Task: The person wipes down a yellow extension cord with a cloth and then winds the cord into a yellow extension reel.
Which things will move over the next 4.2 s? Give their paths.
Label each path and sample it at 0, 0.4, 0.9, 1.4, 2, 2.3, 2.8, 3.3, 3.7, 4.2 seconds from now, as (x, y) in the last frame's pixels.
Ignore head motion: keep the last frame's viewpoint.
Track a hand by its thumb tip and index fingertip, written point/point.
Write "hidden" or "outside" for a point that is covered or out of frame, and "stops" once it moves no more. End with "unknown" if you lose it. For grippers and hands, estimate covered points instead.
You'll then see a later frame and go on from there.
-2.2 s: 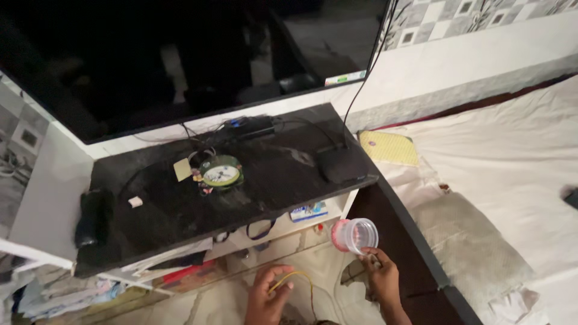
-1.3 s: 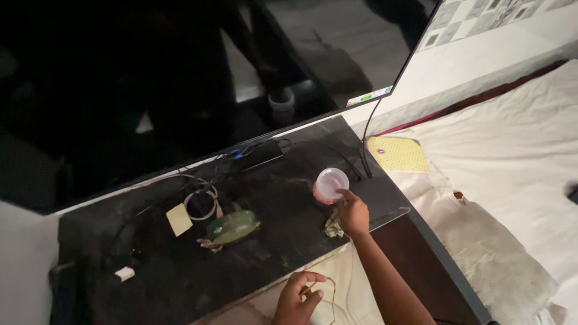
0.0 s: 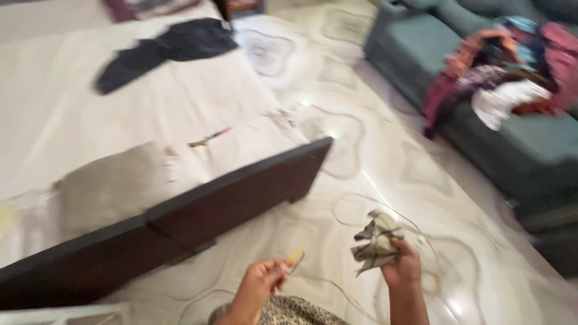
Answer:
yellow extension cord: (295, 258) (369, 213) (394, 168) (400, 141) (411, 122) (416, 112) (415, 119) (426, 118) (432, 127) (429, 126)
beige checked cloth: (377, 241) (430, 261) (399, 160) (410, 145) (419, 133) (424, 122) (434, 114) (436, 124) (438, 135) (438, 145)
left hand: (284, 266)/(294, 268) (359, 223)/(367, 222) (388, 177)/(387, 182) (391, 137)/(389, 141) (399, 118)/(398, 122) (411, 113)/(410, 117) (399, 128)/(401, 131) (419, 121)/(419, 124) (429, 124)/(425, 127) (413, 117)/(414, 119)
right hand: (395, 240)/(389, 227) (463, 274)/(454, 254) (401, 180)/(416, 164) (417, 146)/(423, 138) (431, 128)/(428, 123) (429, 114)/(427, 111) (437, 113)/(438, 105) (438, 117)/(438, 110) (440, 127)/(440, 123) (448, 133)/(447, 137)

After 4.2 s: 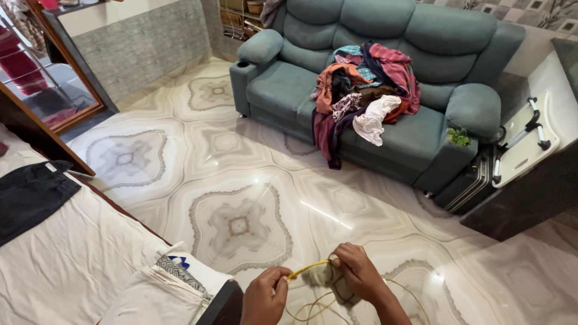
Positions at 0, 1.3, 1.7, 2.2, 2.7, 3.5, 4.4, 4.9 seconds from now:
yellow extension cord: (309, 267) (301, 273) (304, 272) (304, 274) (298, 281) (380, 278) (303, 264) (306, 264)
beige checked cloth: (332, 282) (309, 268) (308, 271) (304, 288) (306, 289) (296, 262) (299, 252) (305, 256)
left hand: (284, 274)/(288, 272) (292, 276)/(294, 278) (292, 278)/(293, 281) (295, 279)/(295, 282) (293, 282)/(293, 285) (300, 266)/(302, 269) (291, 268)/(291, 266) (291, 269)/(292, 270)
right hand: (334, 260)/(336, 262) (311, 269)/(313, 264) (312, 267)/(318, 260) (312, 268)/(316, 266) (303, 278)/(308, 273) (308, 270)/(312, 264) (314, 257)/(318, 251) (317, 260)/(322, 251)

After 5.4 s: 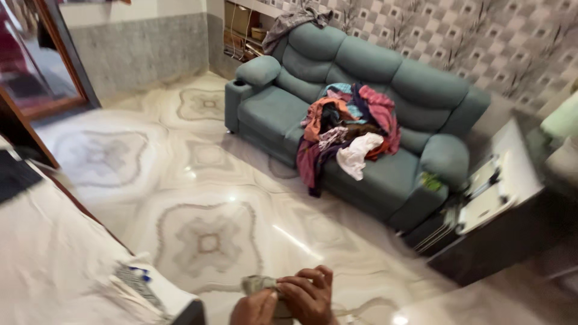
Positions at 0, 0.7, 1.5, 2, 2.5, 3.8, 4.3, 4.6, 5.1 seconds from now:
yellow extension cord: (275, 290) (275, 288) (275, 285) hidden hidden (291, 272) (293, 273) stops
beige checked cloth: (262, 289) (256, 300) (263, 287) (264, 297) (278, 283) (312, 239) (289, 286) (302, 275) (304, 277)
left hand: (273, 295)/(275, 293) (275, 300)/(275, 305) (262, 297)/(263, 298) (277, 291)/(276, 297) (280, 282)/(279, 287) (278, 280)/(276, 283) (284, 284)/(281, 292) (279, 283)/(277, 291) (284, 285)/(279, 292)
right hand: (280, 287)/(283, 284) (277, 301)/(281, 297) (284, 274)/(284, 269) (283, 292)/(286, 284) (293, 282)/(298, 275) (331, 251)/(330, 243) (290, 282)/(293, 275) (310, 264)/(310, 259) (300, 271)/(303, 266)

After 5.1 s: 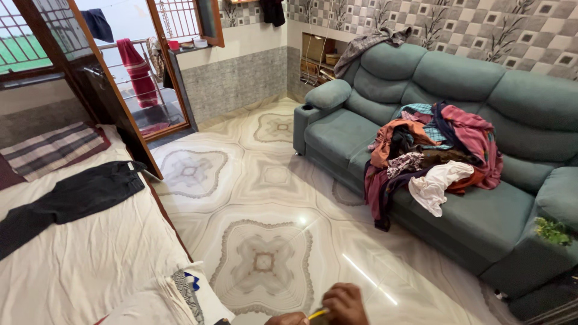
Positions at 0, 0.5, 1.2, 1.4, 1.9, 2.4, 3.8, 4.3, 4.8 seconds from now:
yellow extension cord: (317, 314) (322, 313) (323, 323) (324, 313) (321, 307) (323, 293) (334, 311) (316, 323) (316, 320)
beige checked cloth: (322, 319) (330, 322) (327, 319) (327, 318) (328, 317) (335, 314) outside outside outside
left hand: (305, 321)/outside (302, 314)/(295, 321) (317, 318)/outside (312, 315)/outside (308, 312)/(308, 311) (305, 313)/(303, 310) (308, 311)/(303, 316) (305, 317)/(302, 321) (304, 321)/outside
right hand: (320, 311)/(324, 306) (329, 306)/(334, 306) (327, 311)/(332, 311) (330, 311)/(331, 314) (330, 308)/(329, 309) (344, 290)/(344, 294) (359, 306)/(358, 308) (320, 318)/(326, 322) (314, 317)/(318, 321)

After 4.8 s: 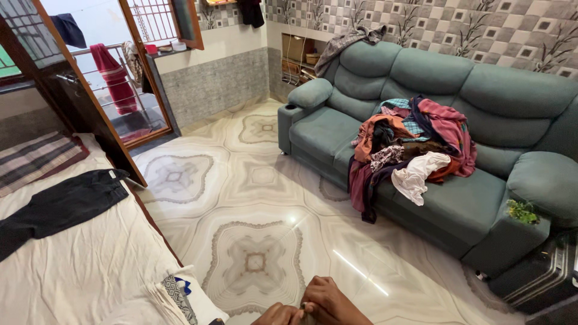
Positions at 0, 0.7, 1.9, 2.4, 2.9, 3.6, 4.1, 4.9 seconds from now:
yellow extension cord: (310, 308) (310, 304) hidden (314, 293) (288, 296) (245, 307) (250, 294) (245, 213)
beige checked cloth: (310, 320) (313, 316) (306, 323) (350, 305) (345, 324) (306, 297) (385, 276) (335, 191)
left hand: (299, 310)/(292, 318) (296, 306)/(294, 310) (292, 312)/(289, 315) (274, 307)/(272, 296) outside/(318, 317) (266, 304)/(274, 305) (254, 290)/(260, 291) (249, 212)/(253, 211)
right hand: (307, 305)/(311, 308) (314, 302)/(318, 305) (301, 303)/(305, 308) (356, 281)/(358, 289) (342, 288)/(345, 298) (328, 284)/(323, 283) (409, 268)/(399, 248) (348, 189)/(351, 172)

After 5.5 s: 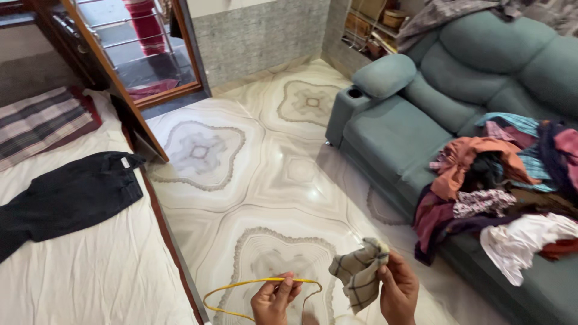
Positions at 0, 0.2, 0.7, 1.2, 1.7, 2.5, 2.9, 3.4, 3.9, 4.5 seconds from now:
yellow extension cord: (271, 280) (266, 245) (295, 153) (278, 111) (267, 86) (260, 83) (259, 90) (255, 95) (260, 95) (263, 90)
beige checked cloth: (359, 273) (343, 226) (326, 152) (302, 125) (282, 103) (270, 94) (270, 98) (275, 104) (277, 99) (278, 99)
left hand: (289, 279)/(291, 275) (279, 246)/(279, 241) (313, 156)/(314, 154) (299, 115)/(299, 118) (279, 86)/(278, 88) (269, 89)/(268, 90) (272, 100)/(273, 101) (270, 101)/(270, 102) (272, 101)/(271, 100) (275, 98)/(276, 97)
right hand: (385, 268)/(386, 250) (362, 229)/(361, 218) (325, 161)/(329, 152) (302, 118)/(303, 111) (285, 100)/(287, 96) (275, 90)/(277, 91) (274, 91)/(276, 92) (277, 99)/(278, 96) (280, 93)/(280, 95) (280, 89)/(279, 90)

